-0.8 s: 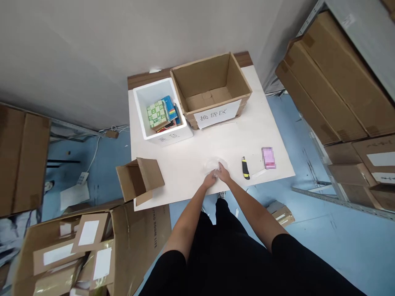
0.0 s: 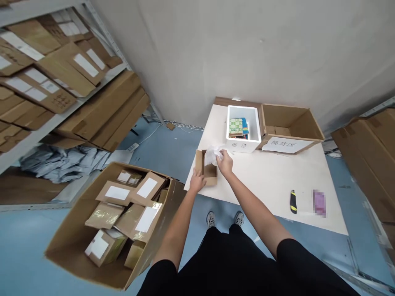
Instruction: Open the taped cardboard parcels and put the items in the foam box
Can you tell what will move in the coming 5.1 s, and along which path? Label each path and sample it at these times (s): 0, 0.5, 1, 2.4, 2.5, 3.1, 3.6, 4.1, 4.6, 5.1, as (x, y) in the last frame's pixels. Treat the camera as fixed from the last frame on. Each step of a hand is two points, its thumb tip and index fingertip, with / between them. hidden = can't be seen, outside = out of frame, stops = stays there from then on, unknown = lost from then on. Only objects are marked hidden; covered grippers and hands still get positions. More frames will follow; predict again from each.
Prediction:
small open empty cardboard box: (207, 168) (206, 166) (231, 164) (286, 235) stops
clear plastic wrap: (214, 154) (204, 168) (224, 165) hidden hidden hidden hidden hidden hidden hidden
small taped cardboard parcel with white label: (148, 188) (148, 188) (148, 188) (148, 188) (148, 188) (148, 188) (148, 188) (148, 191) (148, 187) (129, 190)
left hand: (204, 181)/(205, 176) (206, 181)/(207, 174) (220, 179)/(222, 174) (368, 264)/(386, 265) (364, 253)/(384, 252) (250, 198)/(254, 186) (128, 235)/(120, 223) (158, 201)/(150, 193) (150, 197)/(140, 191) (128, 204)/(116, 200)
right hand: (218, 156)/(218, 152) (212, 178)/(209, 173) (234, 184)/(235, 174) outside (392, 284)/outside (270, 198)/(273, 186) (152, 212)/(145, 200) (148, 190)/(141, 182) (160, 186)/(152, 181) (143, 189)/(134, 183)

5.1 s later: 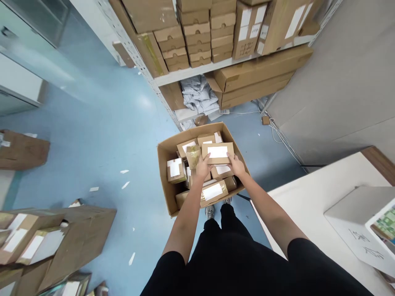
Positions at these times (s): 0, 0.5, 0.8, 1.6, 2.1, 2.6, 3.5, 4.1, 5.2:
small taped cardboard parcel with white label: (218, 153) (245, 150) (295, 184) (333, 276) (338, 268) (339, 270) (342, 293) stops
left hand: (213, 165)/(209, 154) (233, 164)/(234, 150) (277, 195)/(285, 181) (320, 268)/(331, 262) (337, 277)/(344, 257) (338, 281)/(349, 261) outside/(349, 279) outside/(351, 283) outside/(350, 282)
right hand: (228, 165)/(227, 153) (252, 172)/(254, 157) (297, 211)/(302, 195) outside/(335, 291) outside/(350, 292) outside outside outside/(360, 287) outside

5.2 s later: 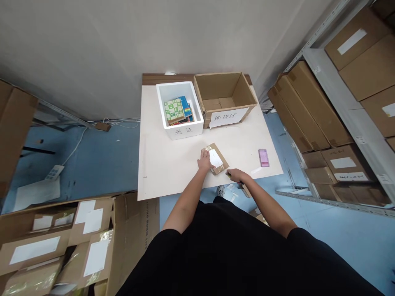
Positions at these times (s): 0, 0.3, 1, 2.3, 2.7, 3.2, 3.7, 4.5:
black and yellow utility knife: (230, 174) (235, 161) (225, 151) (232, 168) (236, 168) (225, 151) (227, 160) (238, 166)
left hand: (215, 168)/(209, 151) (218, 166)/(209, 152) (216, 170)/(220, 161) (217, 169)/(216, 158) (219, 167)/(219, 156) (208, 167)/(204, 159) (210, 169)/(221, 163) (219, 164)/(222, 157)
right hand: (232, 179)/(226, 174) (230, 163)/(236, 156) (222, 159)/(224, 148) (229, 164)/(227, 162) (233, 163)/(232, 161) (219, 153)/(226, 147) (221, 166)/(227, 156) (237, 163)/(236, 159)

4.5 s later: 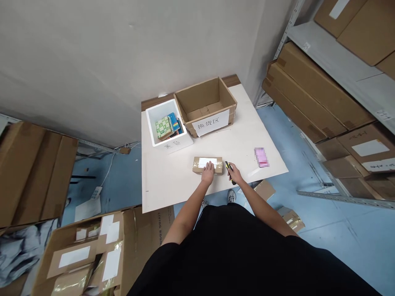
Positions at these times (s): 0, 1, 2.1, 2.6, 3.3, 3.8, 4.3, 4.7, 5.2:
small taped cardboard parcel with white label: (208, 165) (207, 165) (193, 170) (186, 166) (179, 169) stops
black and yellow utility knife: (230, 171) (231, 176) (205, 174) (199, 169) (182, 163) (178, 162) (178, 163) (178, 165) (189, 179)
left hand: (211, 172)/(214, 163) (212, 173)/(213, 166) (186, 176)/(183, 171) (187, 177)/(185, 173) (182, 179)/(176, 163) stops
right hand: (227, 168)/(228, 164) (227, 174)/(227, 169) (200, 170)/(203, 170) (194, 167)/(197, 168) (180, 165)/(182, 161) (176, 162)/(179, 160) (176, 164)/(179, 162) (177, 171)/(179, 165) (179, 182)/(185, 176)

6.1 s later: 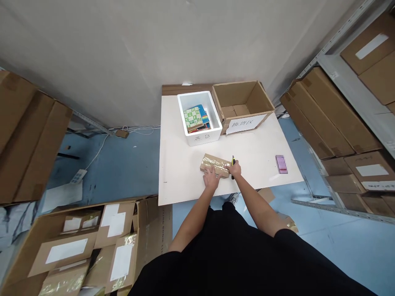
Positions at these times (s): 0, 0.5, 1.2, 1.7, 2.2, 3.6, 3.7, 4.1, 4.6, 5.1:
small taped cardboard parcel with white label: (215, 165) (216, 165) (216, 165) (218, 167) (227, 168) (223, 164) (223, 164) (223, 164) (224, 163) (227, 166)
black and yellow utility knife: (233, 166) (236, 172) (238, 180) (235, 174) (239, 157) (244, 175) (244, 176) (246, 181) (252, 171) (253, 170)
left hand: (220, 174)/(212, 166) (219, 173)/(220, 163) (219, 174)/(219, 164) (220, 170)/(218, 162) (221, 175)/(222, 171) (228, 173)/(224, 161) (228, 173)/(224, 161) (228, 172)/(223, 161) (231, 171)/(223, 162) (224, 168)/(217, 159)
right hand: (225, 167)/(232, 163) (235, 165)/(234, 168) (233, 173)/(235, 178) (229, 168)/(234, 170) (233, 158)/(236, 157) (240, 166)/(241, 171) (240, 167)/(241, 172) (240, 174)/(242, 178) (253, 167)/(254, 169) (232, 167)/(235, 165)

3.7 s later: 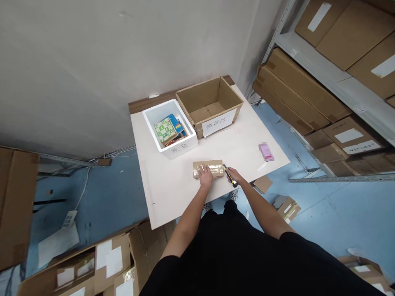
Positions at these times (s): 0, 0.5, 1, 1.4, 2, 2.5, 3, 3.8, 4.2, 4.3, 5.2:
small taped cardboard parcel with white label: (208, 169) (208, 169) (208, 168) (212, 169) (207, 172) (209, 172) (210, 172) (209, 174) (197, 172) (193, 174) (186, 179)
black and yellow utility knife: (230, 176) (233, 181) (239, 167) stops
bubble-wrapped item: hidden hidden hidden hidden hidden (205, 175) (205, 175) (208, 176) (197, 176) (193, 177) (184, 183)
left hand: (215, 176)/(208, 165) (215, 176)/(207, 166) (217, 174)/(207, 166) (209, 173)/(201, 166) (205, 172)/(199, 176) (200, 173)/(203, 178) (199, 174)/(196, 167) (211, 191)/(210, 187) (204, 190)/(203, 190) (201, 190)/(200, 190) (191, 194)/(191, 194)
right hand: (224, 168)/(227, 172) (226, 175)/(229, 178) (239, 163)/(241, 164) (218, 170)/(222, 165) (209, 163)/(211, 157) (208, 163)/(211, 157) (218, 169)/(215, 162) (214, 170)/(208, 169) (196, 175)/(191, 162) (193, 177)/(187, 165) (185, 180)/(180, 170)

